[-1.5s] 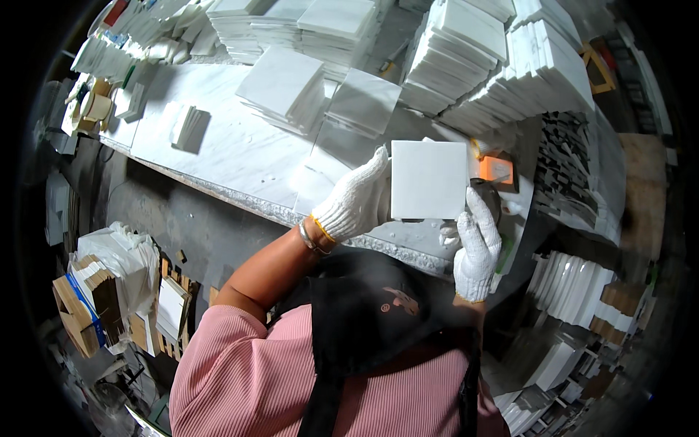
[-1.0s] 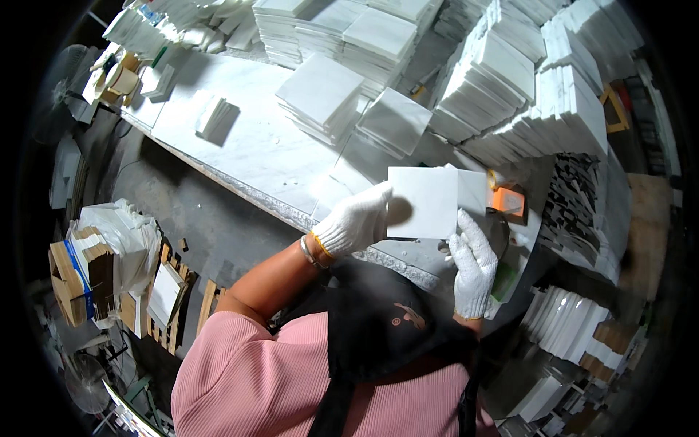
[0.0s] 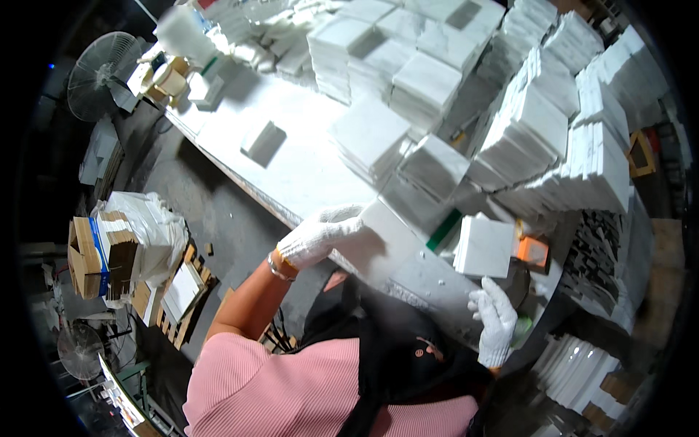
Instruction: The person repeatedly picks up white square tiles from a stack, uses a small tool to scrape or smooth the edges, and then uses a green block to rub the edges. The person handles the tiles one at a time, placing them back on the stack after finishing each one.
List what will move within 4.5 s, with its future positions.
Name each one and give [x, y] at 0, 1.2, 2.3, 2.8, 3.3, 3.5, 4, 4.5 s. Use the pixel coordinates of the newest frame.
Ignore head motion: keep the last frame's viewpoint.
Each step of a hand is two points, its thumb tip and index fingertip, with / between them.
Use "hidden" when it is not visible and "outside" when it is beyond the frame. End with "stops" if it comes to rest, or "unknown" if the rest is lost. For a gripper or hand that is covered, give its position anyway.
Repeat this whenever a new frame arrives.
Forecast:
plain white square tile: [377, 240] [370, 126] stops
white square tile with thin vein: [486, 247] [489, 246] [482, 288] [481, 301] [473, 297] [477, 303] [495, 314] [496, 313]
left hand: [359, 218]/[369, 203] [449, 258]/[450, 241] [458, 290]/[469, 270] [460, 301]/[471, 282] [456, 306]/[468, 281] [457, 302]/[468, 285] [469, 306]/[473, 301] [478, 316]/[480, 309]
right hand: [482, 298]/[485, 280] [493, 282]/[502, 265] [490, 306]/[488, 299] [520, 280]/[522, 266] [492, 276]/[511, 259] [512, 291]/[519, 277] [509, 318]/[509, 307] [517, 327]/[517, 320]

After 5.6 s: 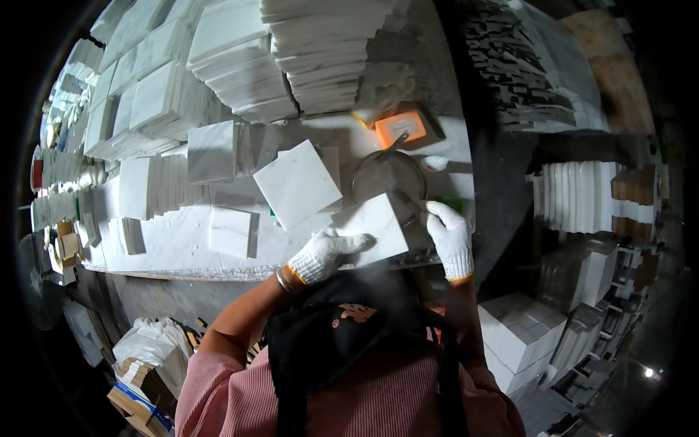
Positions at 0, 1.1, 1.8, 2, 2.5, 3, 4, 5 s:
white square tile with thin vein: [369, 231] [380, 228] [384, 232] [385, 232] [387, 233] [385, 229] stops
flat metal scraper blade: [411, 204] [431, 210] [432, 216] [433, 217] [431, 217] [431, 215] hidden hidden
small white glue bottle: [436, 163] [436, 163] [436, 163] [436, 163] [436, 163] [436, 163] [436, 163] [449, 200]
left hand: [362, 243]/[368, 242] [372, 239]/[380, 229] [376, 243]/[387, 227] [377, 242]/[389, 223] [377, 242]/[387, 228] stops
right hand: [430, 214]/[428, 205] [450, 228]/[448, 214] [451, 237]/[450, 222] [452, 238]/[451, 224] [448, 240]/[450, 225] [452, 238]/[452, 225] [446, 224]/[444, 212] [444, 212]/[450, 189]

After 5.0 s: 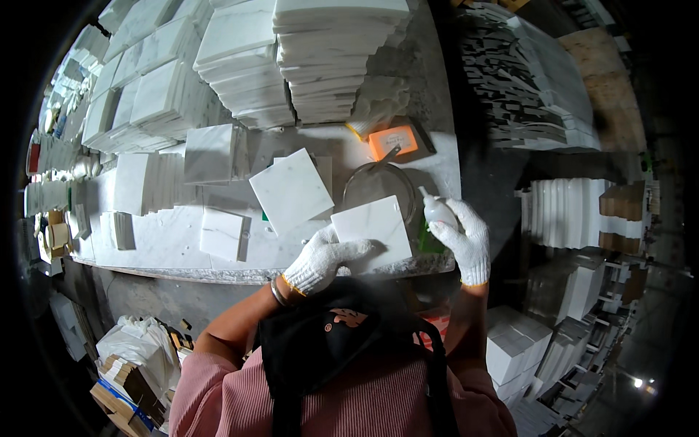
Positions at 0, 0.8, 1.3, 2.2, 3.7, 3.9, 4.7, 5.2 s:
small white glue bottle: [438, 213] [434, 229] [433, 228] [429, 179] stops
right hand: [432, 224]/[439, 202] [430, 242]/[438, 218] [432, 241]/[437, 215] [426, 187]/[432, 172] [422, 231]/[420, 220] [424, 239]/[423, 225] stops

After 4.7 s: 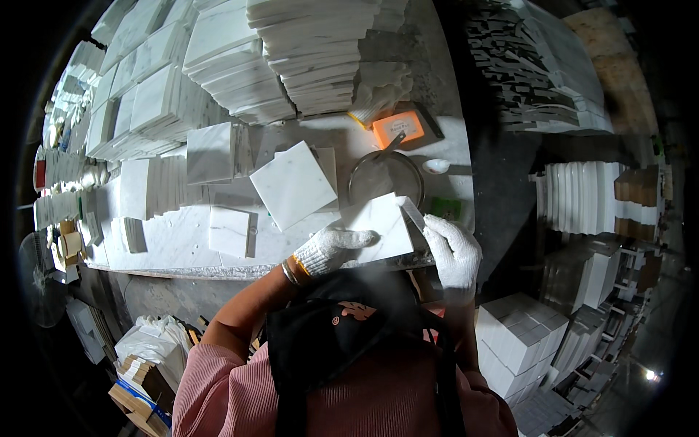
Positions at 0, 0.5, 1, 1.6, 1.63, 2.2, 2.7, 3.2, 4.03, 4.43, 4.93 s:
small white glue bottle: [437, 166] [437, 166] [437, 166] [438, 166] [439, 165] [438, 213] [436, 221] [436, 221] [435, 219] [451, 193] [437, 166]
left hand: [372, 229]/[377, 236] [371, 232]/[378, 236] [370, 230]/[377, 233] [371, 233]/[380, 234] [372, 232]/[381, 233] [375, 231]/[385, 226] [376, 233]/[386, 230] [376, 232]/[387, 232] [376, 231]/[385, 228] [374, 232]/[383, 227] [359, 242]/[364, 239]
right hand: [432, 230]/[432, 219] [430, 230]/[432, 217] [439, 225]/[438, 212] [431, 172]/[445, 159] [430, 172]/[443, 158] [430, 225]/[439, 203] [428, 231]/[437, 210] [428, 231]/[437, 211] [428, 229]/[437, 210] [445, 202]/[453, 190] [437, 175]/[442, 160]

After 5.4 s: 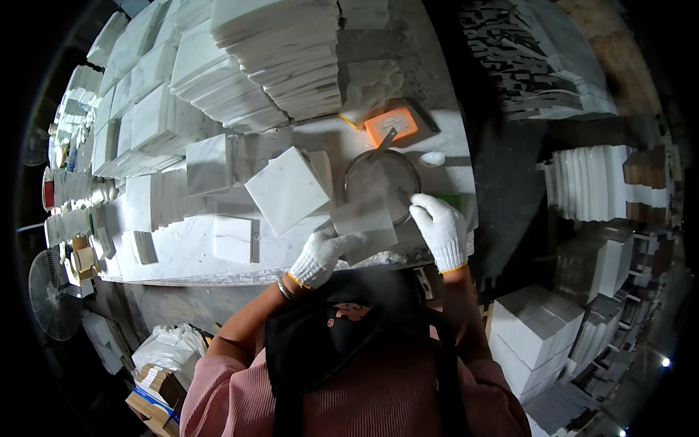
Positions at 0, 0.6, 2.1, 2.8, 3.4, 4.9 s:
white square tile with thin vein: [364, 228] [360, 226] [309, 189] [310, 191] [310, 194] [258, 165]
flat metal scraper blade: [404, 197] [399, 204] [349, 166] [344, 173] [342, 169] [404, 187]
left hand: [358, 238]/[362, 235] [358, 234]/[354, 220] [310, 223]/[287, 164] [310, 224]/[288, 167] [311, 222]/[289, 167] [239, 186]/[249, 157]
right hand: [413, 208]/[416, 197] [413, 213]/[411, 204] [366, 175]/[360, 160] [360, 194]/[354, 176] [359, 185]/[351, 168] [407, 211]/[408, 197]

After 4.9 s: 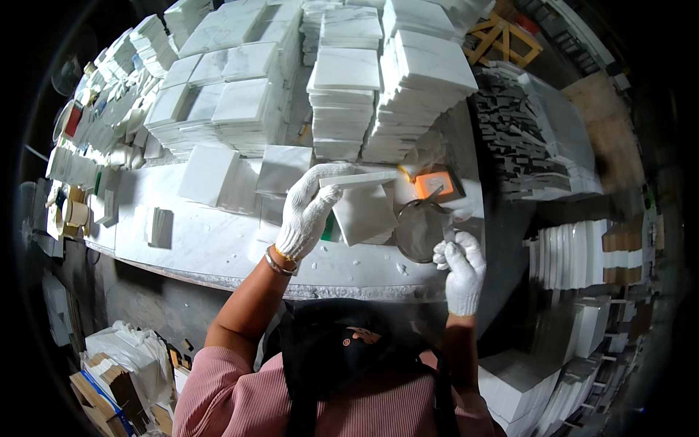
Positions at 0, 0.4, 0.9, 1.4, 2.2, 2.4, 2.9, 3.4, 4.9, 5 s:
white square tile with thin vein: [359, 180] [380, 211] [379, 214] [377, 214] [381, 217] [379, 217] [381, 217] [370, 212] [365, 220] [366, 222]
flat metal scraper blade: [449, 227] [418, 203] [371, 214] [388, 221] [407, 214] [402, 211] [406, 208] [367, 212] [388, 225] [390, 225]
left hand: [343, 191]/[346, 172] [363, 206]/[372, 198] [366, 217]/[368, 206] [369, 218]/[370, 209] [369, 220]/[370, 206] [370, 219]/[370, 205] [368, 218]/[371, 208] [367, 210]/[371, 197] [360, 252]/[357, 192] [362, 253]/[358, 192]
right hand: [449, 245]/[450, 235] [438, 214]/[431, 198] [404, 217]/[384, 201] [412, 227]/[402, 210] [423, 240]/[421, 215] [417, 238]/[416, 213] [417, 239]/[419, 214] [388, 243]/[386, 216] [407, 243]/[402, 223] [407, 246]/[403, 225]

